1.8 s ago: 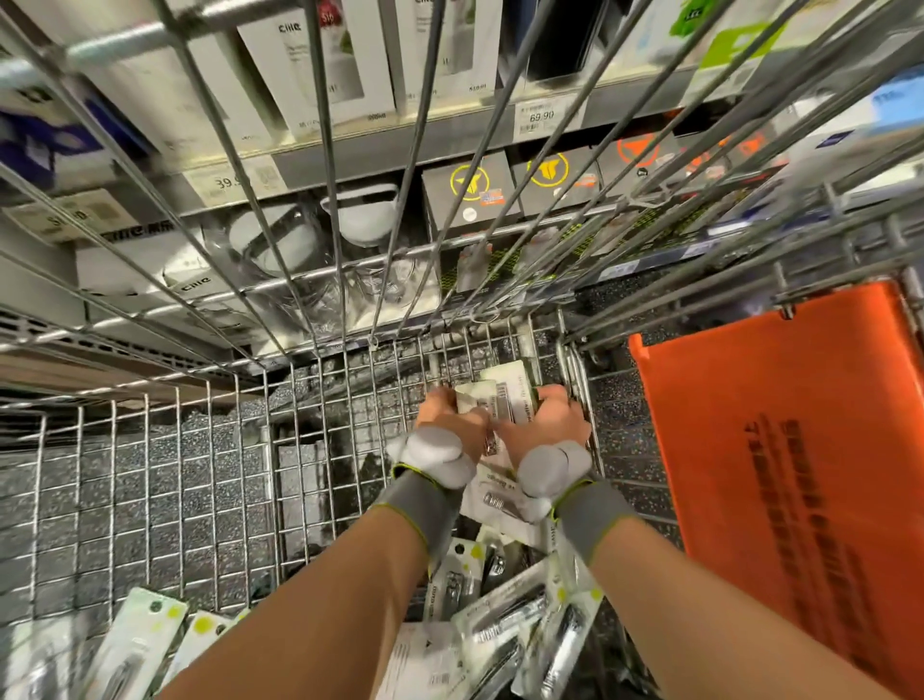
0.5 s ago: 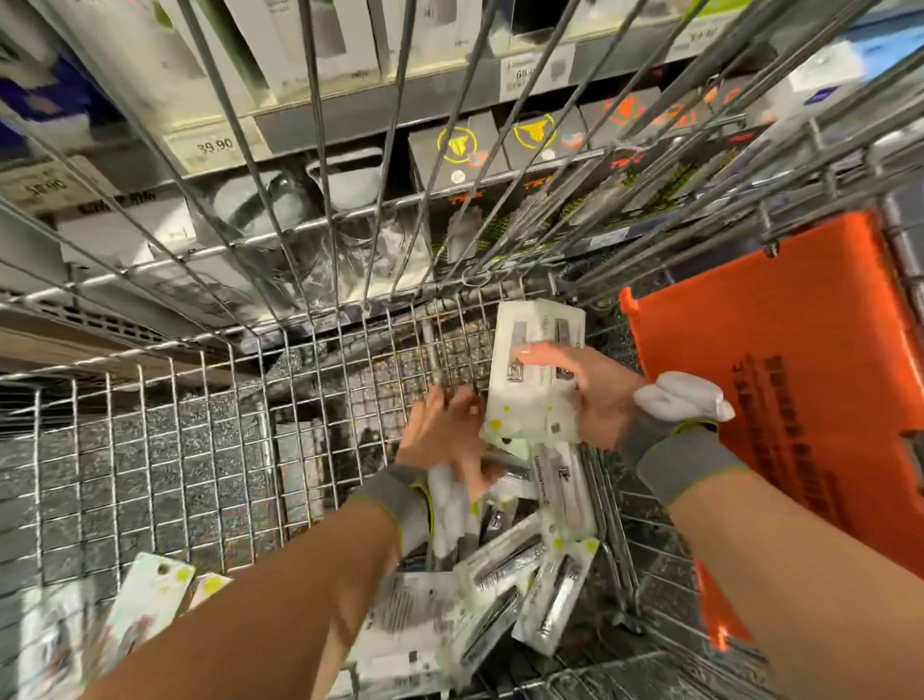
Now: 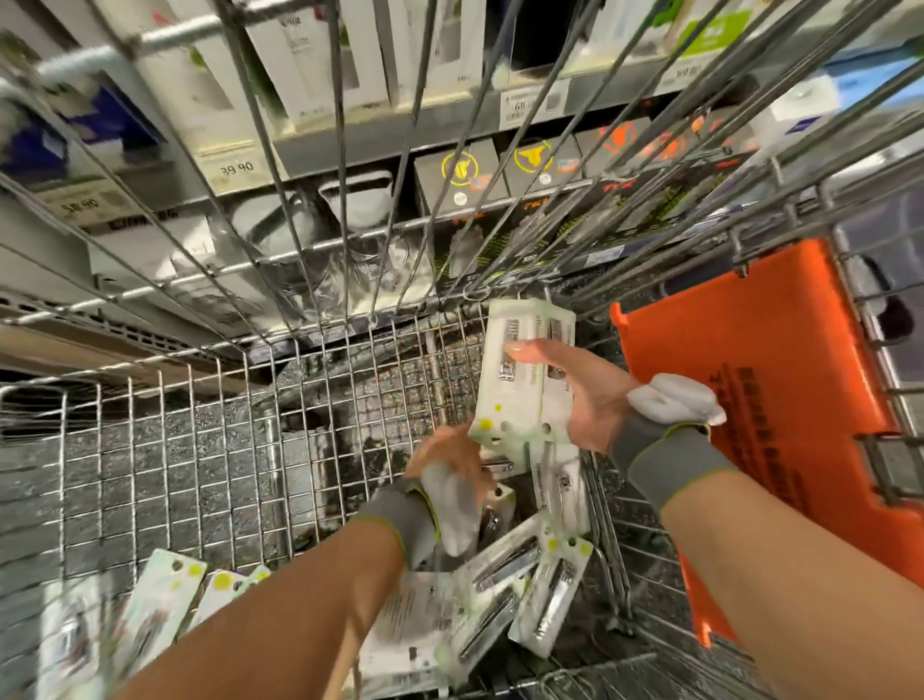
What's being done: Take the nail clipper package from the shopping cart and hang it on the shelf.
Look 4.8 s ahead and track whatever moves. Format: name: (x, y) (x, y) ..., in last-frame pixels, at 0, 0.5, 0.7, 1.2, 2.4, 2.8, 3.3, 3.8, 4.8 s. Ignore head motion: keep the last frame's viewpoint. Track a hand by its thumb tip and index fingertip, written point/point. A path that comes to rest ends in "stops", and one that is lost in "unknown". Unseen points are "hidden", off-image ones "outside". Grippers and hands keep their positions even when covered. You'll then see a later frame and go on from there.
nail clipper package: (491, 462) (396, 362) (283, 324) hidden hidden hidden hidden hidden hidden
nail clipper package: (511, 372) (462, 336) (350, 276) hidden hidden hidden hidden hidden hidden
nail clipper package: (557, 372) (539, 326) (514, 247) hidden hidden hidden hidden hidden hidden
left hand: (490, 470)/(476, 444) (411, 400)/(415, 370) (322, 380)/(314, 335) unknown
right hand: (501, 355)/(495, 348) (465, 303)/(437, 306) (360, 249)/(314, 246) unknown

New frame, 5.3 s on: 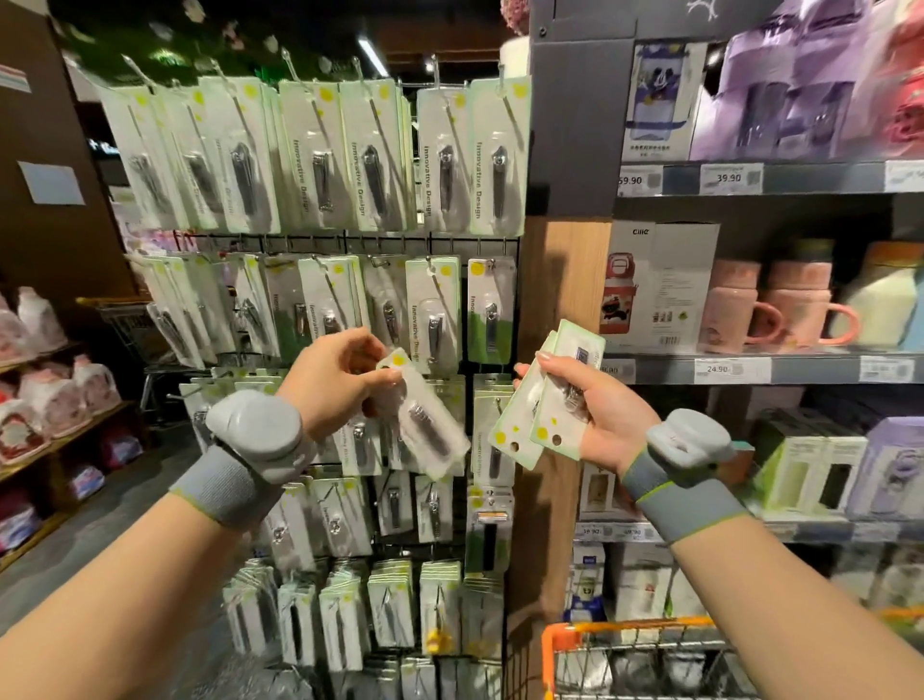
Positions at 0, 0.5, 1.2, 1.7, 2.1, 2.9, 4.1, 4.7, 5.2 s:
nail clipper package: (423, 416) (336, 427) (352, 428) (255, 422) (255, 422) (255, 422) (255, 422) (255, 422) hidden
nail clipper package: (520, 411) (424, 407) (405, 401) (403, 398) (362, 373) (255, 435) (297, 421) (275, 427) (250, 435)
nail clipper package: (567, 390) (479, 390) (458, 383) (461, 379) (461, 375) (395, 377) (376, 383) (369, 353) (309, 430)
left hand: (397, 372)/(388, 368) (383, 393)/(374, 397) (403, 380)/(389, 388) (422, 379)/(415, 404) (344, 358)/(342, 360) (290, 387)/(282, 390) (306, 384)/(297, 393) (349, 408)/(344, 405) (320, 370)/(314, 383)
right hand: (531, 359)/(508, 366) (455, 361)/(441, 361) (424, 354)/(415, 361) (431, 347)/(417, 353) (433, 349)/(426, 346) (365, 346)/(360, 348) (356, 345)/(346, 359) (380, 313)/(355, 322) (340, 372)/(346, 364)

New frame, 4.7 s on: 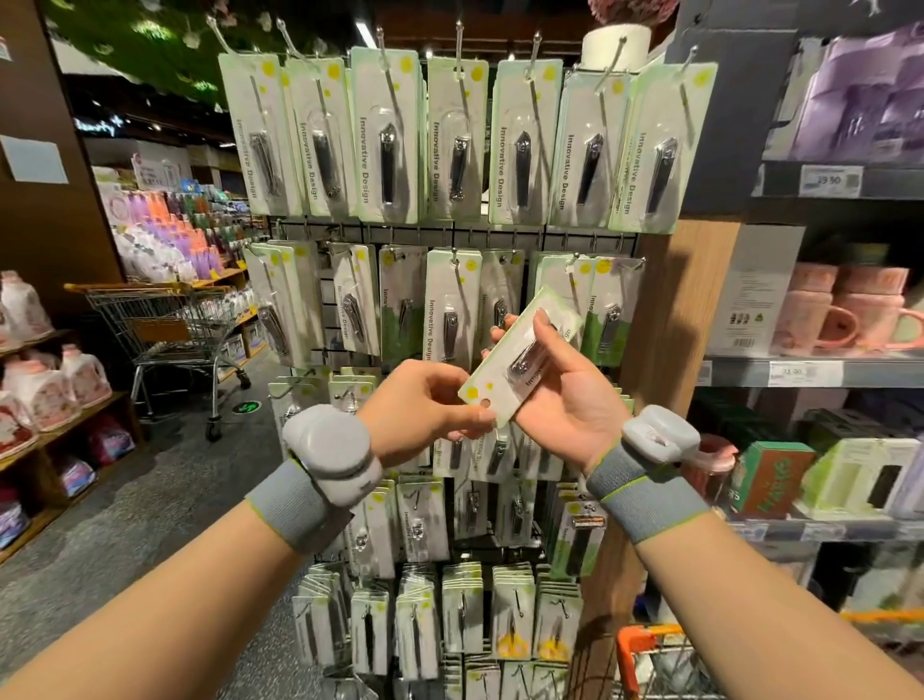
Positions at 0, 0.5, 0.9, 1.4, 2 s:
nail clipper package: (520, 358) (452, 440) (448, 441) (459, 431) (457, 440)
left hand: (493, 417)/(489, 413) (461, 375)/(454, 389) (451, 402)/(446, 403) (453, 392)/(458, 394) (455, 391)/(455, 393)
right hand: (526, 315)/(501, 324) (483, 378)/(487, 369) (456, 402)/(460, 401) (469, 393)/(472, 395) (494, 382)/(492, 382)

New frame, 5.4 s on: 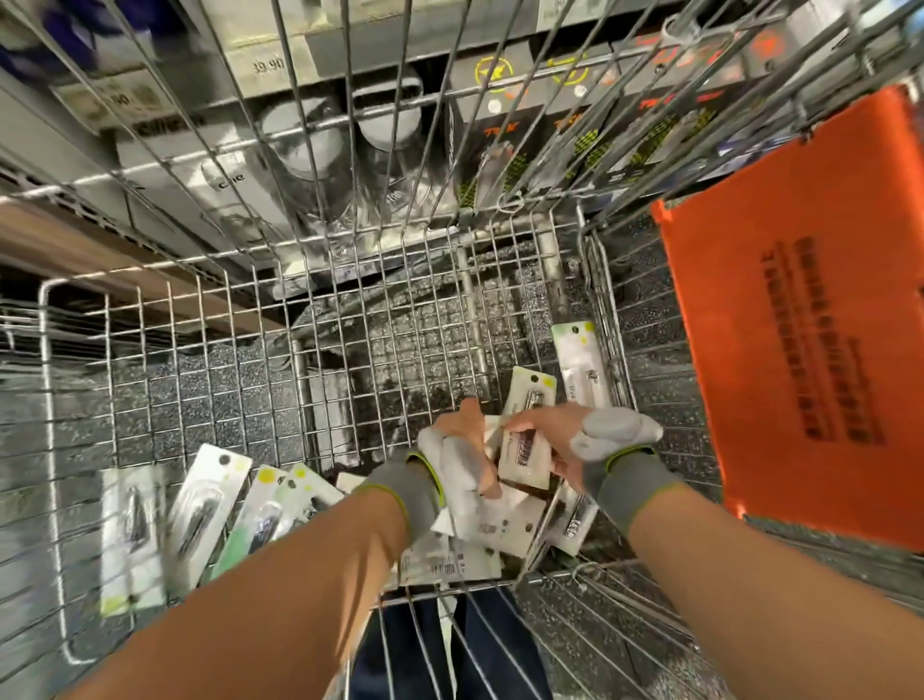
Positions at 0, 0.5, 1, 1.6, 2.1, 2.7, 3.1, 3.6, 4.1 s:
nail clipper package: (484, 455) (455, 447) (485, 471) (477, 430) (464, 423) (392, 400) (361, 349) (264, 267) hidden
nail clipper package: (527, 427) (536, 393) (550, 398) (518, 368) (510, 321) (527, 308) (490, 275) (471, 158) hidden
nail clipper package: hidden (449, 383) (499, 397) (467, 357) (469, 342) (510, 367) (490, 339) (480, 266) hidden
nail clipper package: hidden hidden hidden hidden hidden (487, 422) (456, 390) (436, 350) (317, 111)
left hand: (499, 476)/(472, 416) (457, 427)/(448, 415) (506, 447)/(503, 412) (473, 418)/(468, 374) (461, 408)/(455, 365) (391, 389)/(397, 382) (358, 380)/(369, 372) (244, 192)/(328, 304) unknown
right hand: (502, 424)/(526, 424) (509, 396)/(515, 404) (535, 411)/(522, 402) (483, 369)/(489, 364) (436, 347)/(458, 349) (472, 332)/(500, 343) (451, 309)/(456, 321) (420, 227)/(431, 238) unknown

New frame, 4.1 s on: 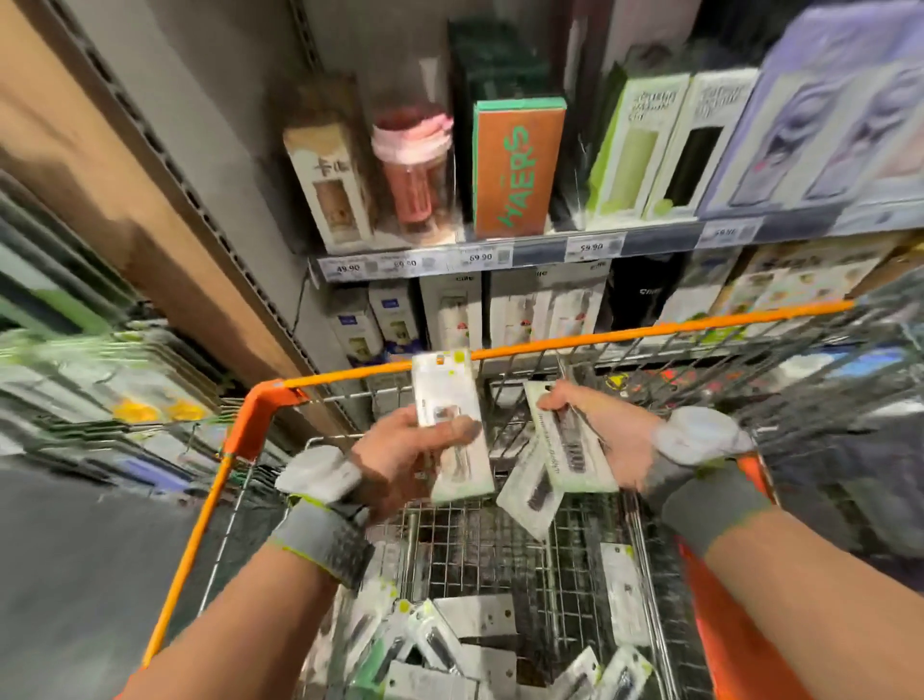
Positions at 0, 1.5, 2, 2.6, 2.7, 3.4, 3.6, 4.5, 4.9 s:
nail clipper package: (452, 426) outside outside outside outside outside hidden hidden hidden
nail clipper package: (564, 375) hidden hidden outside outside outside outside hidden hidden
nail clipper package: (570, 437) outside outside outside outside outside outside outside outside
nail clipper package: (533, 488) outside outside outside outside outside outside hidden hidden

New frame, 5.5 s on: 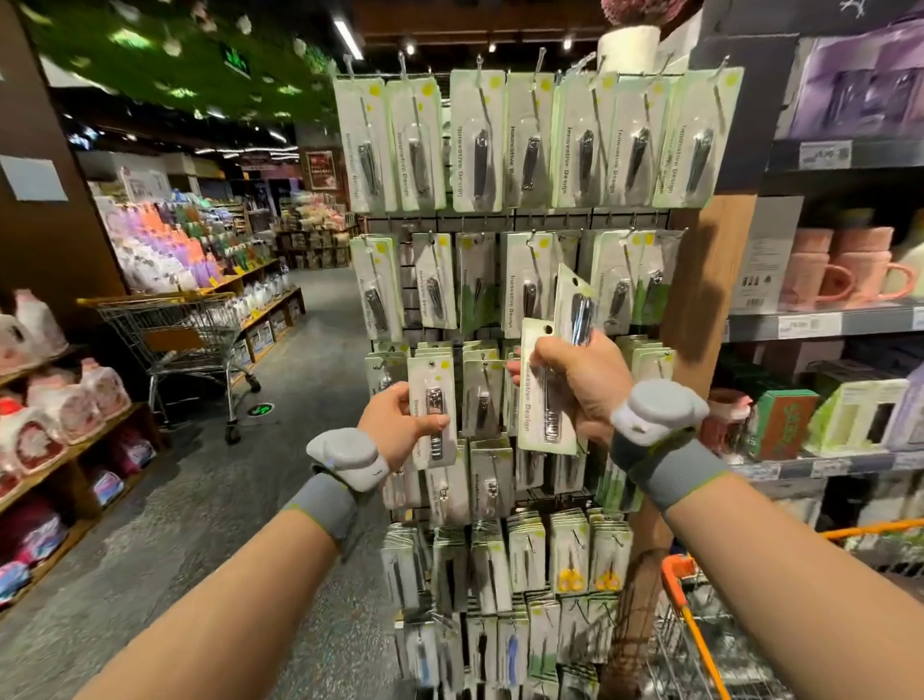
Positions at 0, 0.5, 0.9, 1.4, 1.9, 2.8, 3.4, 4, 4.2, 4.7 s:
nail clipper package: (575, 310) (527, 318) (525, 323) (522, 322) (525, 332) (444, 384) (441, 401) (439, 409) stops
nail clipper package: (549, 387) (507, 391) (504, 395) (502, 396) (472, 409) (382, 409) (393, 408) stops
nail clipper package: (433, 411) (433, 408) (433, 400) (424, 363) (424, 363) hidden hidden hidden hidden hidden
left hand: (445, 420)/(437, 399) (441, 401)/(439, 395) (445, 403)/(432, 417) (470, 433)/(492, 398) (476, 438)/(474, 397) (386, 412)/(386, 395) (399, 406)/(390, 404) (399, 402)/(390, 399) (398, 403)/(387, 403) (395, 442)/(368, 458)
right hand: (529, 362)/(527, 339) (478, 363)/(487, 337) (477, 369)/(483, 342) (473, 363)/(494, 342) (467, 360)/(500, 339) (426, 386)/(424, 378) (423, 398)/(430, 401) (422, 405)/(429, 409) (421, 401)/(440, 410) (438, 427)/(457, 439)

